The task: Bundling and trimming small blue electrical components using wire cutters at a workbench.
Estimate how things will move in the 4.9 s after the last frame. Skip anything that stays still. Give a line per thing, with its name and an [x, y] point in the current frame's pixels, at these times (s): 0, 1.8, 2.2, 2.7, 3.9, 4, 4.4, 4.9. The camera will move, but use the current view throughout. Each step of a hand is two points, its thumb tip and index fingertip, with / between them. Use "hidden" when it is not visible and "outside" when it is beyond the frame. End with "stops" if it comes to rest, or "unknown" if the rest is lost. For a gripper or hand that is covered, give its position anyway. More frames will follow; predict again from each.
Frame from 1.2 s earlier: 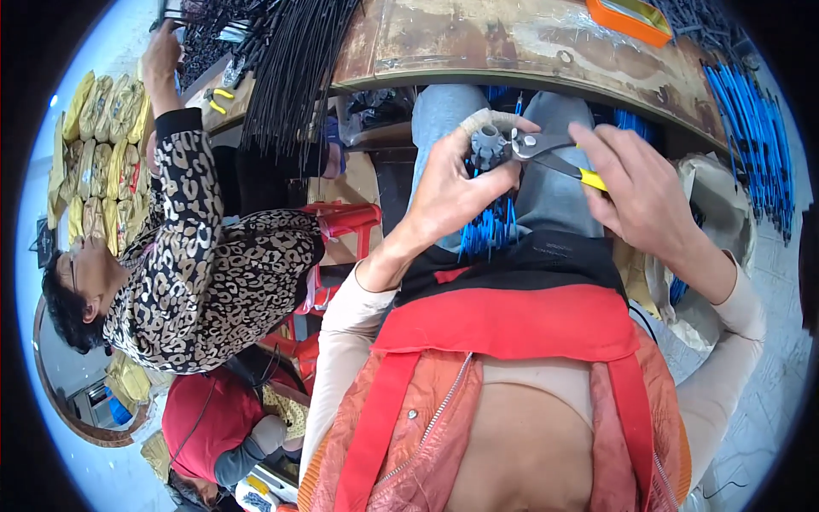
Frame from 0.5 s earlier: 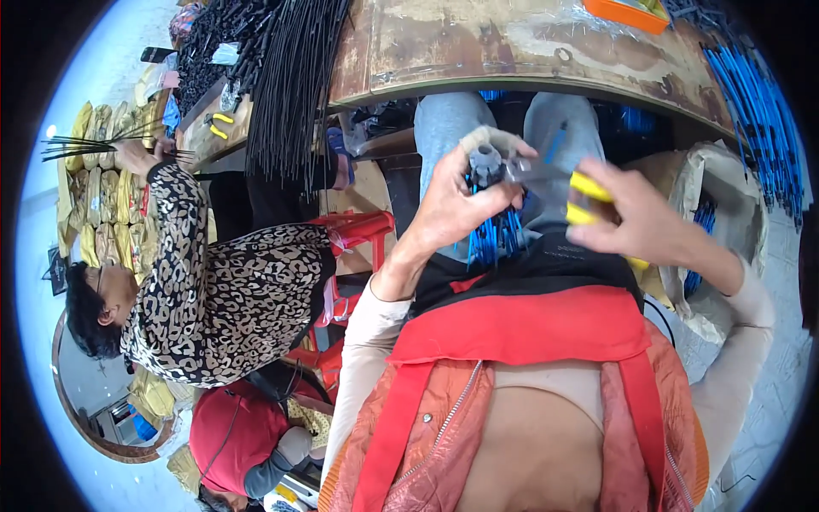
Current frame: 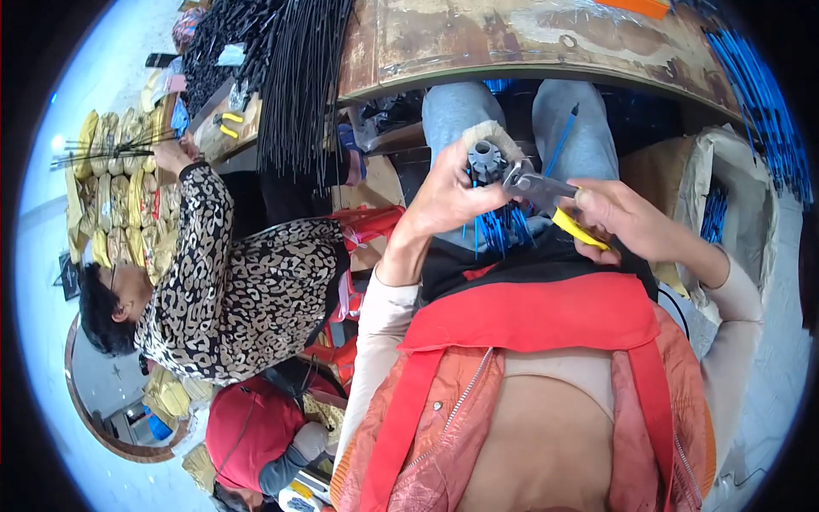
yellow-handled wire cutters: [561, 205] outside outside outside [385, 95] [359, 108] [413, 161] [560, 8]
bundle of blue umbrella ribs: [498, 211] [389, 7] [380, 0] [363, 27] [340, 165] [331, 173] [386, 212] [293, 177]
left hand: [516, 184]/[513, 161] outside outside [396, 0]/outside [368, 133]/[368, 100] [355, 140]/[354, 112] [417, 181]/[406, 158] [194, 130]/[222, 116]
right hand: [578, 194]/[568, 230] outside outside outside [435, 137]/[474, 154] [413, 133]/[468, 155] [452, 184]/[527, 212] [567, 33]/[580, 15]

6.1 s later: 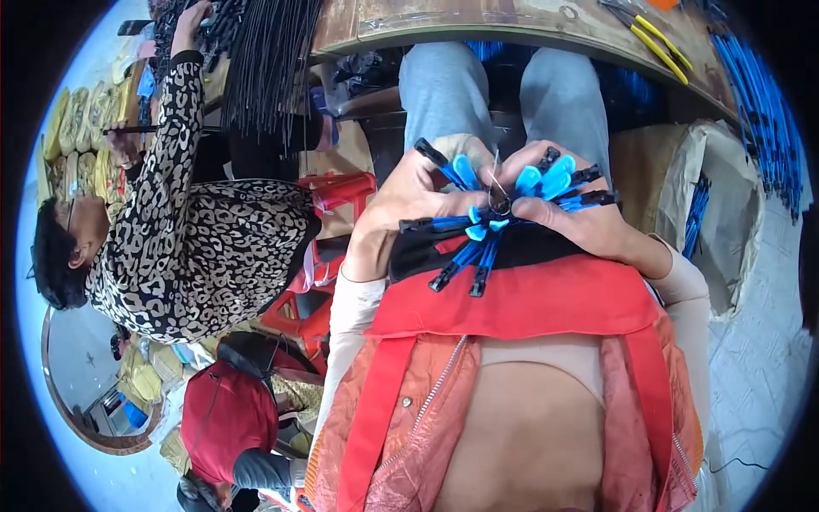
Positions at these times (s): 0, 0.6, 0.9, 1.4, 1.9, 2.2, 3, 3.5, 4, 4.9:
bundle of blue umbrella ribs: [502, 209] [509, 170] [498, 126] [491, 140] [489, 129] [488, 124] [493, 82] [509, 98] [518, 109] [514, 134]
gray plastic umbrella runner: hidden hidden hidden hidden hidden hidden hidden hidden [500, 61] [511, 120]
left hand: [486, 205]/[489, 184] [487, 151]/[495, 150] [487, 93]/[487, 113] [479, 109]/[484, 132] [442, 118]/[464, 125] [443, 187]/[473, 107] [481, 87]/[489, 71] [496, 109]/[506, 95] [505, 127]/[501, 107] [506, 146]/[501, 115]
right hand: [516, 211]/[511, 183] [532, 161]/[521, 155] [528, 113]/[514, 112] [516, 133]/[505, 129] [515, 118]/[510, 116] [511, 112]/[503, 107] [552, 96]/[518, 71] unknown

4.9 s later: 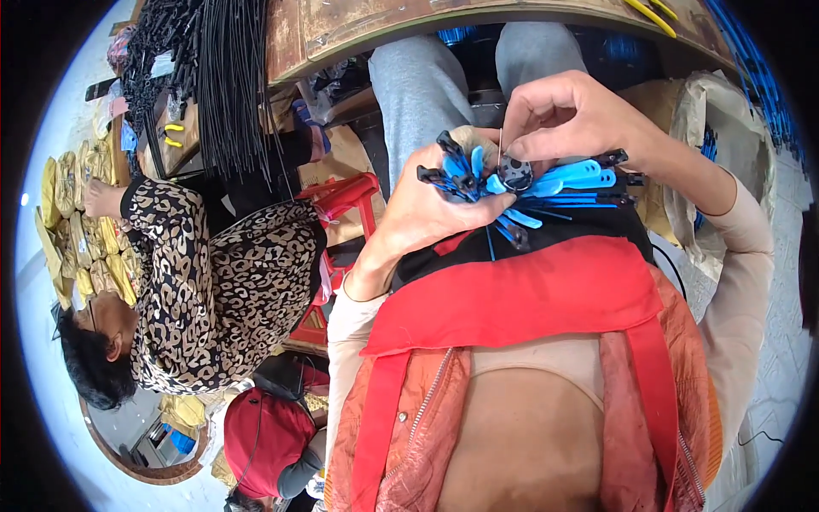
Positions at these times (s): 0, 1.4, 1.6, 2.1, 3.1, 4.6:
bundle of blue umbrella ribs: [518, 189] [509, 208] [506, 211] [504, 202] [531, 248] [500, 261]
gray plastic umbrella runner: [514, 172] [506, 197] [506, 198] [502, 192] [531, 242] [496, 254]
left hand: [511, 203]/[501, 162] [413, 212]/[464, 155] [463, 209]/[485, 178] [479, 199]/[479, 179] [497, 230]/[501, 213] [507, 282]/[497, 254]
right hand: [516, 152]/[516, 150] [515, 212]/[508, 181] [516, 214]/[509, 184] [519, 210]/[499, 177] [548, 264]/[532, 232] [522, 273]/[522, 254]

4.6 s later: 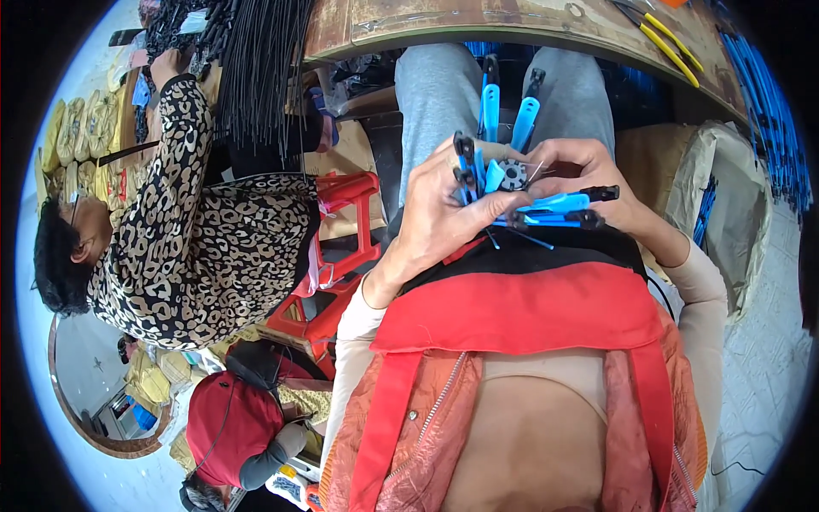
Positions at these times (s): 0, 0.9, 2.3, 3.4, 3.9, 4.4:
yellow-handled wire cutters: [658, 37] [639, 42] [577, 207] [557, 185] [557, 200] [561, 59]
bundle of blue umbrella ribs: [514, 182] [503, 142] [477, 204] [438, 179] [457, 179] [398, 127]
gray plastic umbrella runner: [511, 174] [486, 151] [478, 191] [450, 171] [462, 171] hidden
left hand: [522, 202]/[512, 172] [507, 165]/[503, 148] [515, 236]/[507, 177] [488, 203]/[475, 152] [502, 204]/[487, 168] [362, 108]/[367, 83]
right hand: [537, 197]/[535, 181] [657, 42]/[663, 20] [576, 267]/[563, 216] [543, 185]/[557, 181] [550, 186]/[585, 241] [573, 85]/[590, 59]

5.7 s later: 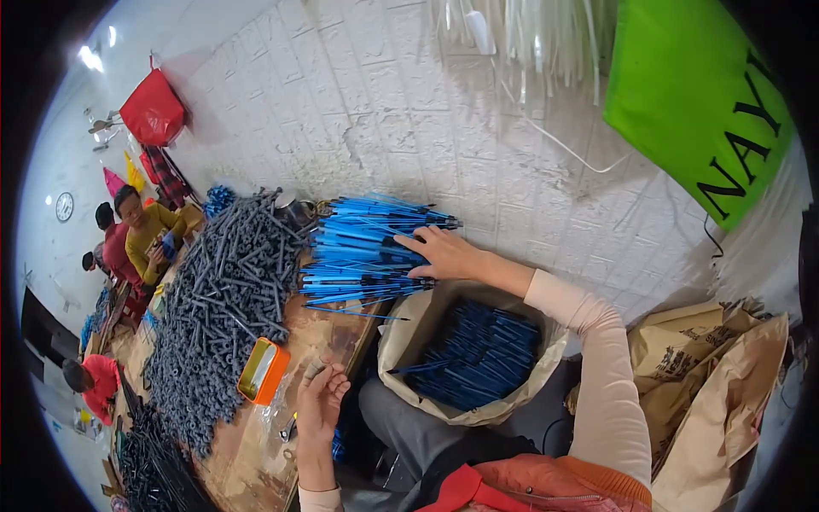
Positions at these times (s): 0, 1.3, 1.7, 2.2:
bundle of blue umbrella ribs: [371, 253] [357, 284] stops
left hand: [327, 370]/[328, 357] [314, 287]/[345, 275] [233, 446]/[238, 436] [359, 350]/[376, 343]
right hand: [416, 260]/[401, 232] [431, 448]/[435, 441] [485, 285]/[473, 300] [436, 317]/[421, 318]

